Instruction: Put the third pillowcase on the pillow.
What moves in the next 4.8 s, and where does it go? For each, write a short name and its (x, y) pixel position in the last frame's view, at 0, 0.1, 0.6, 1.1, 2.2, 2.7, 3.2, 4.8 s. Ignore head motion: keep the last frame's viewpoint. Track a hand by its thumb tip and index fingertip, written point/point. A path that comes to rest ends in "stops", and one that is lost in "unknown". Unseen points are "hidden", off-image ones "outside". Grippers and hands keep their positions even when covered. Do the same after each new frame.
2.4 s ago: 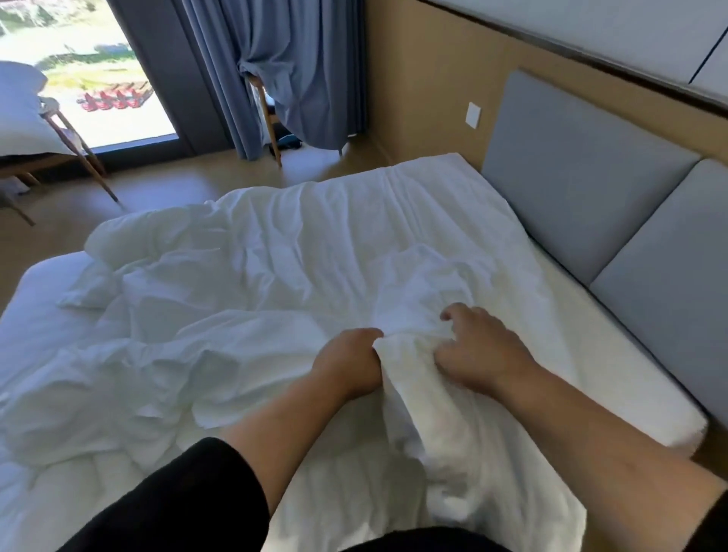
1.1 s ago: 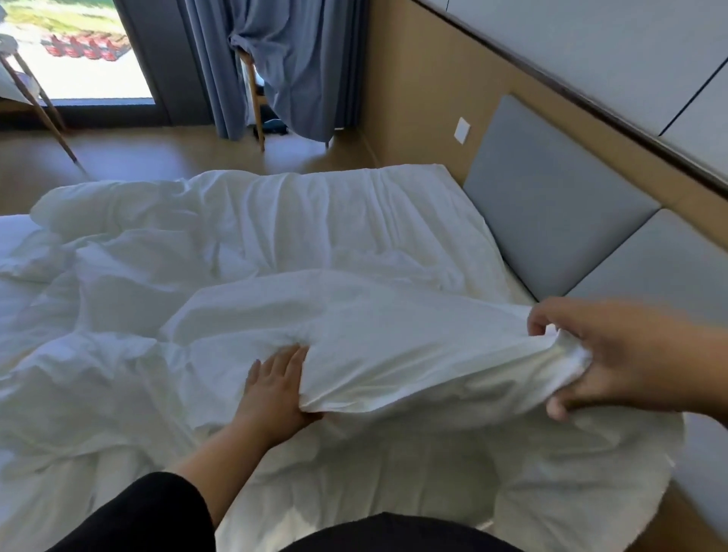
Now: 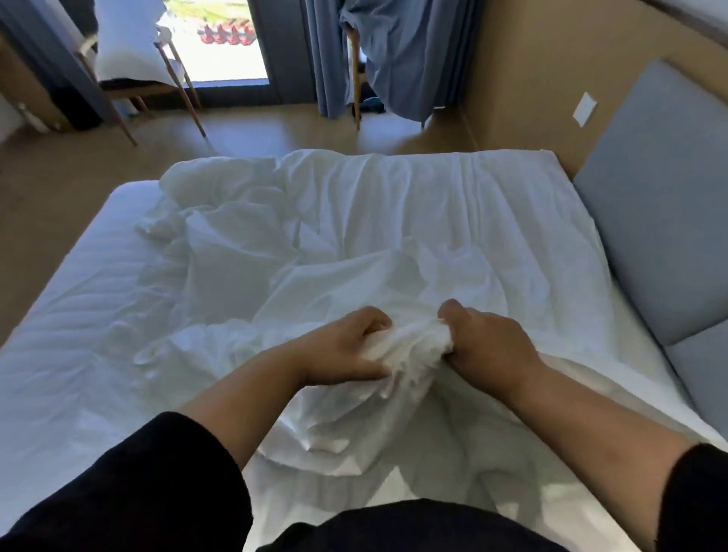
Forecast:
white duvet in its cover: (375, 313) (366, 306) (347, 310) (343, 306) (354, 329) (348, 313) (345, 318) (115, 385)
left hand: (386, 374)/(391, 335) (355, 399)/(353, 331) (285, 382)/(283, 354) (198, 336)/(196, 322) (294, 361)/(307, 357) unknown
right hand: (440, 337)/(446, 323) (457, 325)/(463, 311) (471, 332)/(492, 325) (492, 341)/(512, 333) (471, 348)/(504, 341) (516, 320)/(549, 331) (518, 337)/(540, 318) (146, 482)/(118, 442)

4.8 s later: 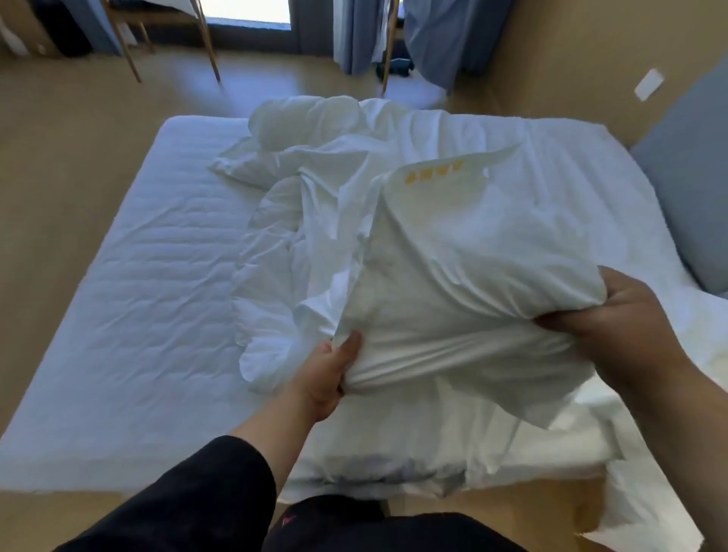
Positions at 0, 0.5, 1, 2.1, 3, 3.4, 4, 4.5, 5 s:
white duvet in its cover: (432, 262) (484, 335) (403, 293) (248, 361) (123, 366) (37, 418) (368, 322) stops
left hand: (362, 330)/(369, 335) (334, 402)/(349, 415) (315, 391)/(328, 388) (178, 374)/(200, 384) outside/(53, 317) outside (47, 282)/(48, 290) (82, 227)/(81, 235) (84, 190)/(85, 195)
right hand: (537, 324)/(541, 283) outside outside outside outside outside (15, 380)/(49, 372) (21, 296)/(53, 295) (57, 250)/(85, 249)

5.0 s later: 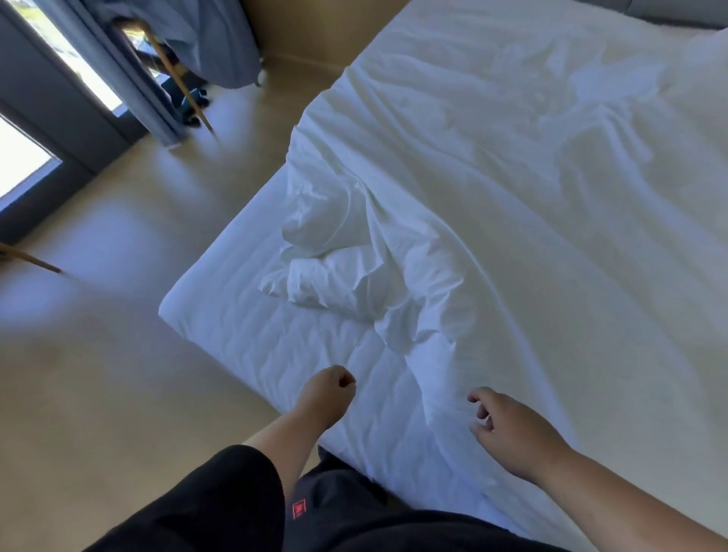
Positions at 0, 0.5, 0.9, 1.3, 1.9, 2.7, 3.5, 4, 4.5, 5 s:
white duvet in its cover: (535, 228) (455, 235) (453, 260) (435, 246) (377, 233) (390, 318) (473, 262) (486, 203) (484, 210) (467, 206)
left hand: (349, 384)/(350, 389) (333, 307)/(337, 264) (312, 275)/(319, 273) (208, 270)/(223, 272) (90, 239)/(104, 238) (295, 407)/(318, 368) (381, 228)/(383, 225) (407, 142)/(411, 132) (430, 257)/(434, 235) (432, 239)/(433, 236)
right hand: (475, 421)/(469, 397) (354, 301)/(377, 275) (348, 322)/(372, 293) (291, 313)/(331, 286) (176, 289)/(190, 281) (360, 439)/(361, 444) (424, 375)/(436, 373) (465, 286)/(485, 288) (487, 244)/(513, 224) (499, 231)/(516, 236)

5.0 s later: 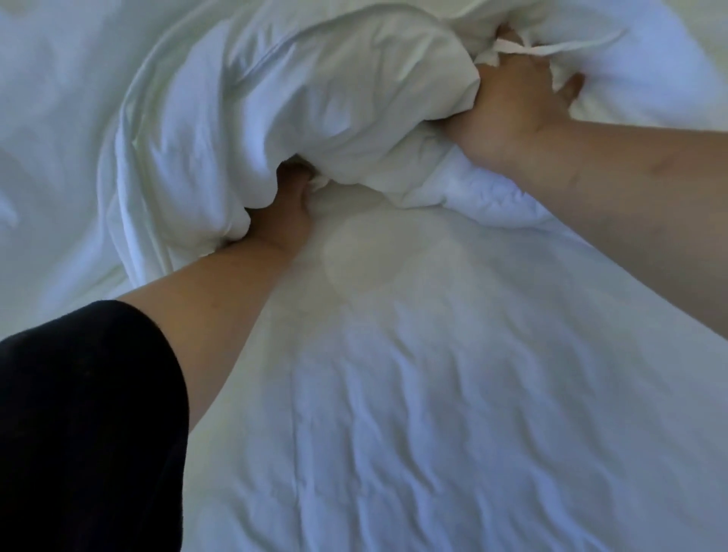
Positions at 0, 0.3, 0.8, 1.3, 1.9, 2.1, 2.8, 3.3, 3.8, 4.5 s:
white duvet in its cover: (330, 102) (305, 156) (273, 314) hidden hidden hidden hidden hidden hidden hidden
left hand: (303, 183)/(302, 176) (415, 509)/(399, 459) outside unknown
right hand: (427, 71)/(453, 77) outside/(498, 31) outside/(428, 518) unknown

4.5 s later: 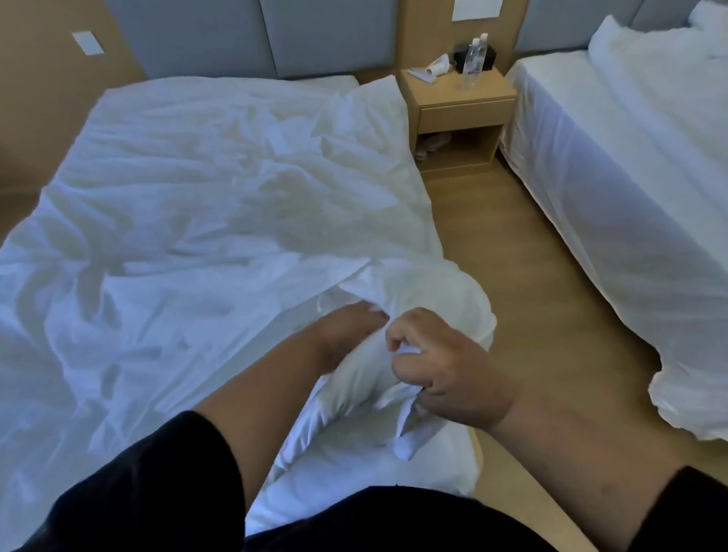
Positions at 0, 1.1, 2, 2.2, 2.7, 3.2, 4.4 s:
white duvet in its cover: (239, 262) (312, 258) (267, 269) (266, 270) (242, 277) (222, 283) (162, 243)
left hand: (395, 324)/(393, 331) (400, 327)/(417, 324) (337, 309)/(390, 347) (427, 344)/(424, 345) (392, 382)/(398, 374) (371, 292)/(381, 305) (253, 245)/(280, 259)
right hand: (418, 351)/(410, 369) (506, 333)/(462, 326) (442, 305)/(465, 306) (460, 311)/(480, 312) (430, 304)/(436, 292) (387, 339)/(345, 313) (412, 298)/(413, 276)

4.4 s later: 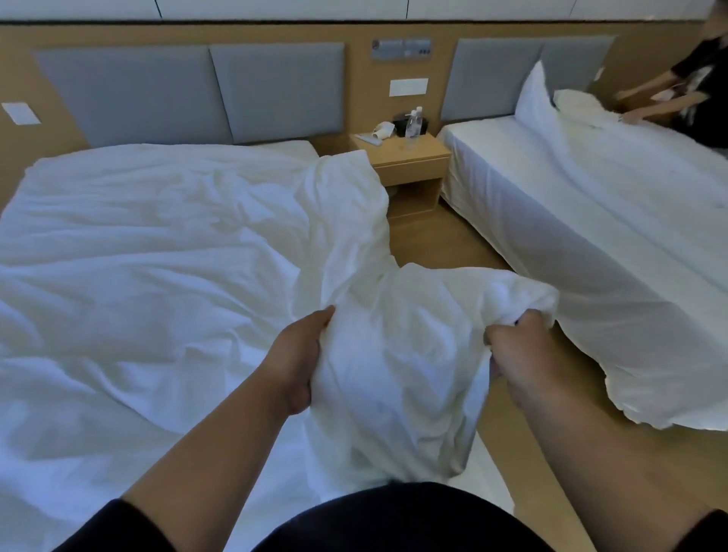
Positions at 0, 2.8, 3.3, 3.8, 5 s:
white duvet in its cover: (239, 319) (274, 314) (296, 301) (280, 311) (319, 308)
left hand: (334, 309)/(356, 319) (382, 323)/(403, 330) (423, 312)/(441, 317) (404, 326)/(411, 336) (431, 324)/(407, 331)
right hand: (490, 338)/(484, 318) (469, 271)/(448, 283) (459, 283)/(444, 289) (465, 298)/(467, 287) (520, 304)/(506, 309)

